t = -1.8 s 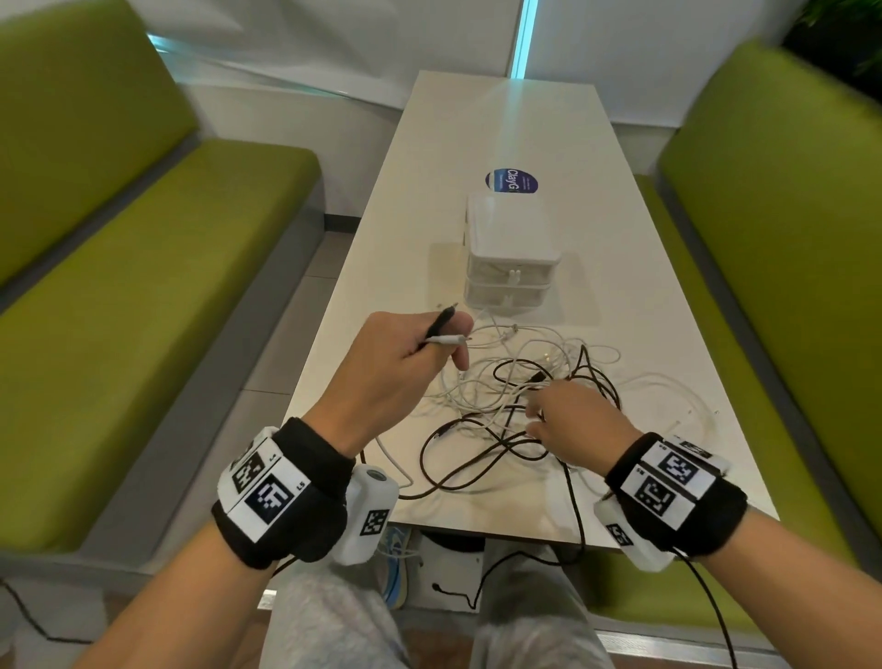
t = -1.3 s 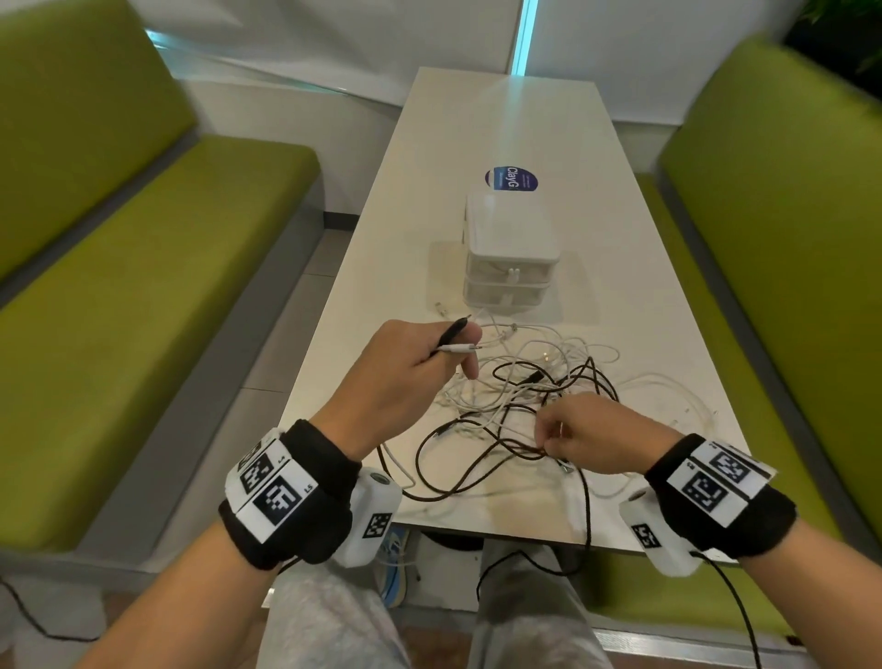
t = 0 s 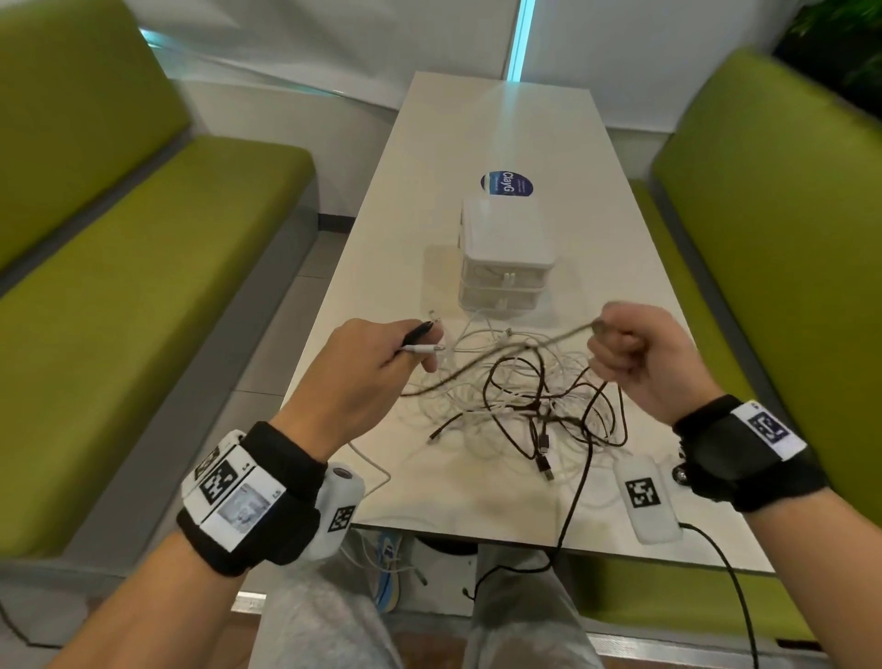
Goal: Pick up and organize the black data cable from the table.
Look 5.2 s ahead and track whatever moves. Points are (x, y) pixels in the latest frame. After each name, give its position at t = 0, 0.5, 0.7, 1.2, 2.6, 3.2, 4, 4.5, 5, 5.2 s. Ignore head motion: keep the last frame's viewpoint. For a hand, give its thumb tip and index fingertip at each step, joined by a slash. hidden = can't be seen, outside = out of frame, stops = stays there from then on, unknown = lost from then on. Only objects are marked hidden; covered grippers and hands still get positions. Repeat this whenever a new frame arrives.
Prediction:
thick black data cable: (503, 349) (530, 334) (496, 335) (527, 331) (491, 345) (532, 401) (468, 308) (522, 344) (521, 327) (521, 356)
white data cable: (420, 349) (405, 356) (424, 370) hidden (536, 404) (518, 392) (485, 452) (490, 469) (467, 416) (403, 390)
left hand: (432, 330)/(429, 371) (399, 346)/(410, 371) (420, 360)/(435, 378) (546, 442)/(541, 418) (552, 398)/(554, 406) (515, 382)/(530, 384) (494, 446)/(473, 455) (498, 468)/(489, 481) (469, 413)/(486, 415) (400, 378)/(393, 366)
right hand: (598, 321)/(642, 340) (617, 303)/(612, 295) (578, 345)/(591, 328) (572, 341)/(560, 380) (531, 338)/(509, 325) (545, 491)/(549, 505) (471, 244)/(450, 239) (511, 304)/(539, 319) (540, 413)/(541, 430) (549, 294)/(556, 299)

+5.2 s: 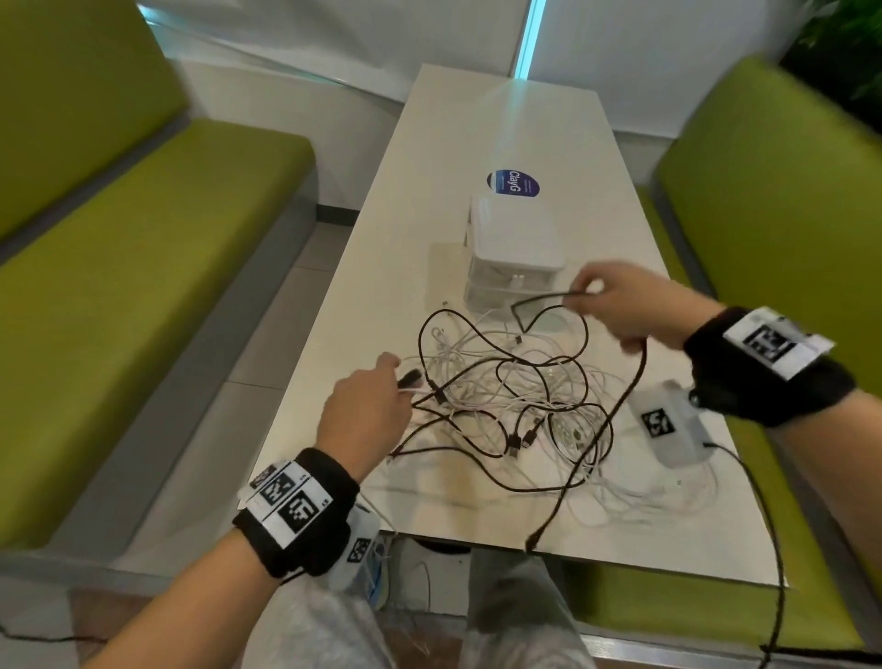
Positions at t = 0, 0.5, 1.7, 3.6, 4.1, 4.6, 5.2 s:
thick black data cable: (531, 361) (540, 313) (404, 280) (498, 344) (390, 269) (390, 209) (468, 260)
white data cable: (408, 392) (402, 411) (367, 361) hidden (337, 353) (306, 346) (383, 289)
left hand: (406, 380)/(399, 367) (406, 413)/(385, 409) (360, 305)/(350, 360) (506, 336)/(485, 346) (140, 128)/(244, 207) (44, 123)/(161, 181) (336, 216)/(371, 286)
right hand: (562, 300)/(568, 305) (492, 149)/(460, 122) (486, 299)/(467, 257) (498, 346)/(503, 359) (492, 360)/(509, 379) (568, 273)/(524, 314) (636, 201)/(558, 256)

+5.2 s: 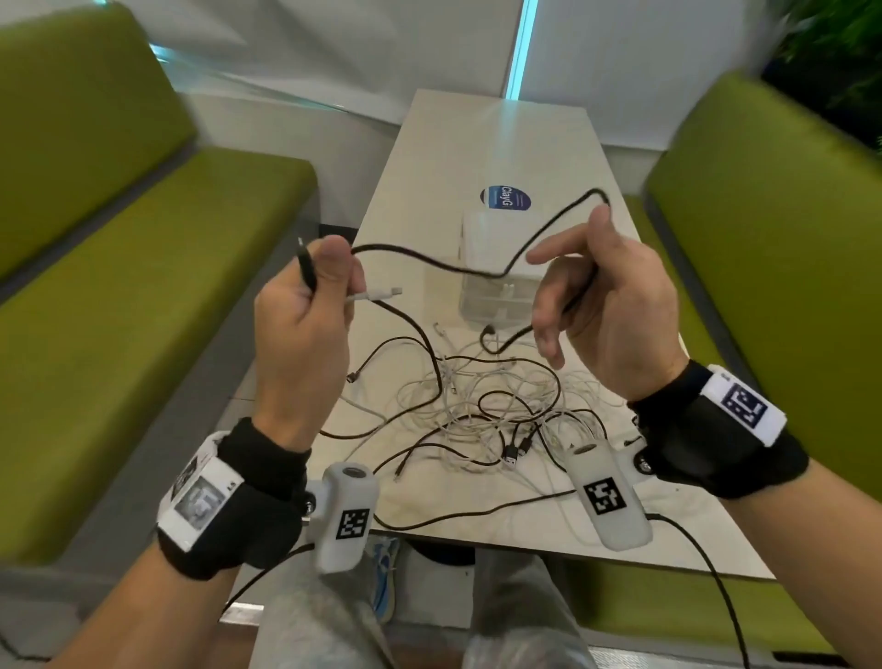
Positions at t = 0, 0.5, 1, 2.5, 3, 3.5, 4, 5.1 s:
thick black data cable: (448, 268) (444, 367) (456, 450) (425, 426) (463, 421) (462, 428) (441, 455) (377, 399)
white data cable: (372, 295) (400, 346) (389, 464) (315, 502) (380, 492) (393, 508) (395, 516) (259, 434)
left hand: (328, 232)/(362, 292) (386, 274)/(406, 335) (420, 299)/(411, 370) (312, 300)/(330, 413) (431, 351)/(414, 441) (419, 345)/(467, 371) (431, 367)/(455, 401) (99, 224)/(180, 320)
right hand: (598, 210)/(530, 262) (452, 420)/(450, 452) (499, 427)/(490, 420) (471, 421)/(454, 389) (526, 521)/(508, 512) (504, 380)/(507, 389) (458, 398)/(469, 407) (483, 435)/(524, 454)

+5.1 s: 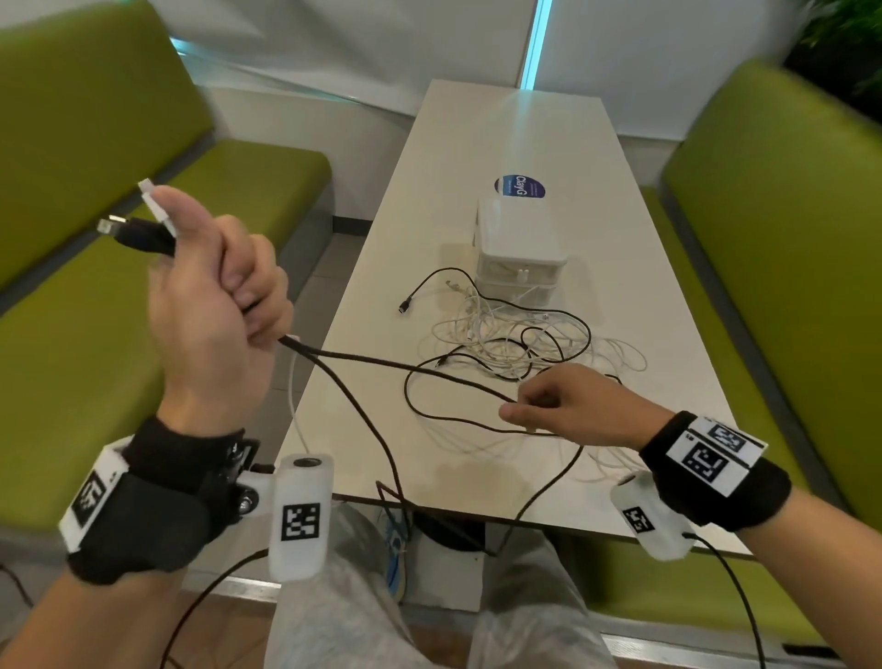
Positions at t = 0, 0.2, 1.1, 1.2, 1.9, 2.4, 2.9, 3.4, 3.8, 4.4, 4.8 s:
thick black data cable: (400, 367) (397, 378) (374, 369) (378, 394) (435, 431) (452, 431) (442, 413) (366, 444) (397, 433) (406, 451) (360, 414)
white data cable: (292, 393) (270, 390) (199, 346) (193, 342) (438, 290) (425, 305) (375, 285) (371, 297) (406, 302) (447, 339) (368, 284)
black USB cable: (441, 417) (441, 417) (441, 417) (441, 417) (441, 417) (441, 417) (441, 417) (441, 417) (441, 417) (492, 355) (477, 346)
left hand: (151, 191)/(222, 284) (152, 166)/(214, 267) unknown
right hand: (498, 409)/(538, 428) (496, 445)/(519, 475) (572, 505)/(561, 483) (561, 493)/(556, 491) (447, 432)/(441, 427) (458, 431)/(456, 445) (485, 456)/(486, 471) (482, 469)/(489, 468) (511, 420)/(502, 420) (528, 346)/(533, 389) (548, 389)/(560, 417)

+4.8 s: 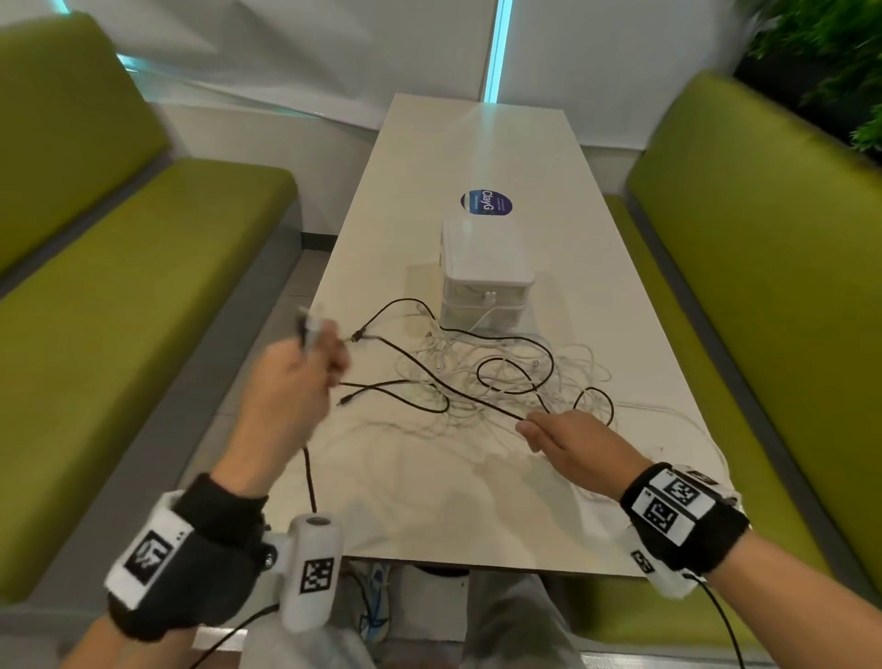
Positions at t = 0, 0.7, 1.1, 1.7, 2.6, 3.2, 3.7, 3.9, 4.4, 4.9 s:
thick black data cable: (309, 476) (384, 382) (502, 424) (370, 402) (391, 542) (296, 540) (289, 546) (292, 547) (305, 554) (327, 541)
white data cable: (314, 328) (399, 379) (516, 425) (367, 380) (410, 395) (285, 377) (272, 383) (276, 376) (294, 380) (325, 367)
black USB cable: (441, 383) (458, 357) (442, 361) (450, 407) (285, 406) (344, 480) (365, 464) (365, 420) (383, 497) (399, 532)
left hand: (323, 311)/(347, 362) (404, 361)/(426, 356) (517, 422)/(525, 422) (380, 365)/(453, 377) (462, 388)/(427, 453) (314, 356)/(299, 449) (299, 362)/(286, 453) (304, 355)/(291, 450) (323, 361)/(308, 453) (352, 344)/(341, 437)
right hand: (520, 422)/(535, 450) (560, 330)/(522, 354) (561, 329)/(532, 362) (486, 408)/(484, 445) (422, 472)/(474, 506) (410, 435)/(400, 387) (425, 391)/(418, 383) (449, 321)/(439, 308) (434, 436)/(424, 447) (420, 487)/(390, 399)

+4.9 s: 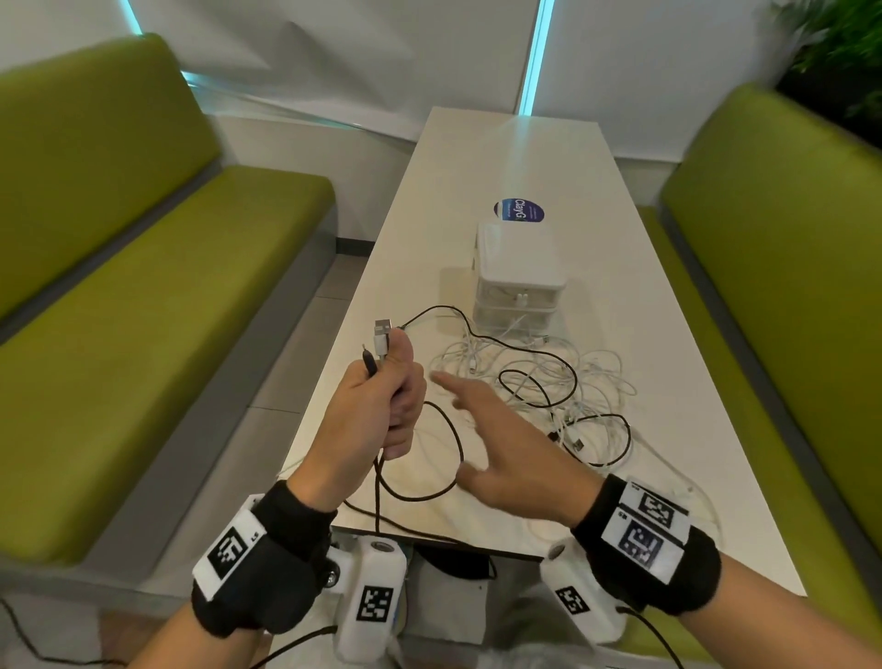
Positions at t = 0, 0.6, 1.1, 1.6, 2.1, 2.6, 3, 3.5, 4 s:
thick black data cable: (378, 497) (394, 479) (387, 457) (372, 433) (392, 490) (442, 506) (413, 497) (447, 556) (452, 454)
white data cable: (380, 345) (389, 326) (401, 316) (376, 311) (373, 327) (422, 344) (367, 295) (453, 324) (387, 277)
black USB cable: (448, 483) (419, 484) (403, 453) (383, 430) (386, 321) (436, 334) (423, 475) (469, 312) (459, 454)
thin black cable: (517, 348) (517, 348) (517, 348) (486, 338) (481, 373) (498, 414) (457, 441) (518, 407) (476, 444)
left hand: (405, 326)/(391, 409) (415, 317)/(421, 395) (440, 323)/(415, 363) (407, 300)/(390, 355) (400, 302)/(425, 318) (464, 324)/(473, 389) (412, 263)/(432, 340) (501, 299)/(500, 377) (438, 253)/(421, 329)
right hand: (454, 466)/(430, 384) (464, 498)/(459, 505) (398, 351)/(403, 363) (400, 334)/(395, 335) (423, 301)/(428, 304) (475, 347)/(442, 350) (428, 483)/(415, 425) (405, 496)/(427, 517) (458, 497)/(476, 502)

